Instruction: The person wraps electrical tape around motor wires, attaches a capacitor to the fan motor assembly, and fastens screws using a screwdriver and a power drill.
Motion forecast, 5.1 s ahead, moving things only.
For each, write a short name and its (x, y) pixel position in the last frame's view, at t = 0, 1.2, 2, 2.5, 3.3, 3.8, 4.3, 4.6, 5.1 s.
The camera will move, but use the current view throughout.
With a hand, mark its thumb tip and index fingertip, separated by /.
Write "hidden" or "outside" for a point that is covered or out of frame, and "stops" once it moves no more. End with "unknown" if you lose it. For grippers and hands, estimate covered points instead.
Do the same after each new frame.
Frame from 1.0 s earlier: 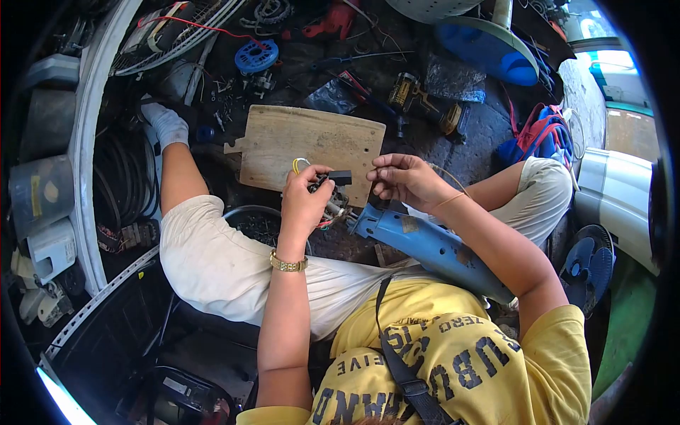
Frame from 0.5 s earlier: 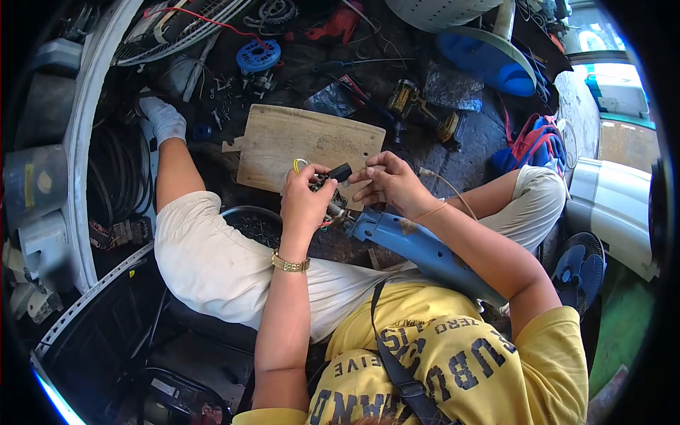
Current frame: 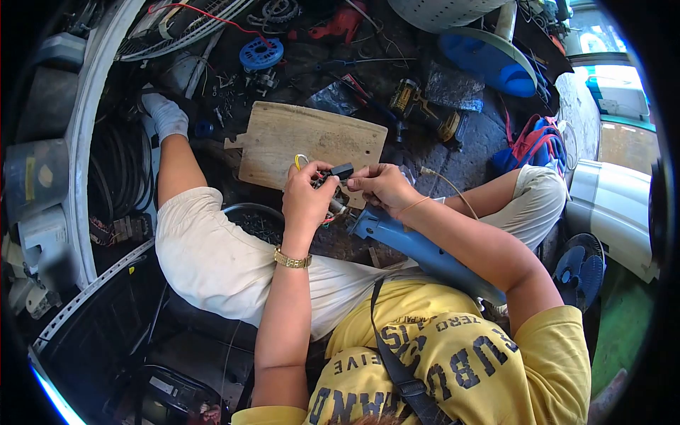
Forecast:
yellow and black cordless drill: (416, 105) (416, 105) (416, 105) (416, 105) (415, 102) (452, 91) (402, 144) (385, 149) (380, 154)
right hand: (349, 181)/(352, 181) (348, 179)/(351, 179) (341, 178)/(344, 177) (339, 187)/(352, 175) (420, 123)/(422, 93) (448, 103)/(447, 79) (420, 151)/(409, 141) (407, 166)/(397, 153) (401, 167)/(391, 151)

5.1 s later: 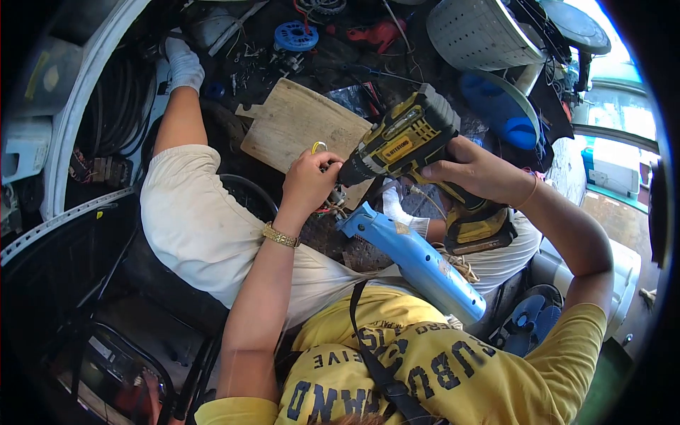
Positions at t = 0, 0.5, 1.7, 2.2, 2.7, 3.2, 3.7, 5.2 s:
yellow and black cordless drill: (419, 152) (431, 150) (422, 136) (418, 143) (406, 150) (389, 153) (390, 152) (433, 133)
left hand: (337, 166)/(336, 162) (339, 164)/(337, 161) (325, 161)/(327, 161) (324, 166)/(320, 174) (330, 165)/(324, 171) (321, 169)/(323, 171) (325, 167)/(333, 164) (335, 165)/(341, 162)
right hand: (425, 171)/(414, 156) (426, 172)/(411, 152) (412, 166)/(404, 145) (409, 174)/(393, 148) (407, 182)/(386, 148) (392, 193)/(383, 143) (390, 189)/(378, 138) (428, 148)/(439, 117)

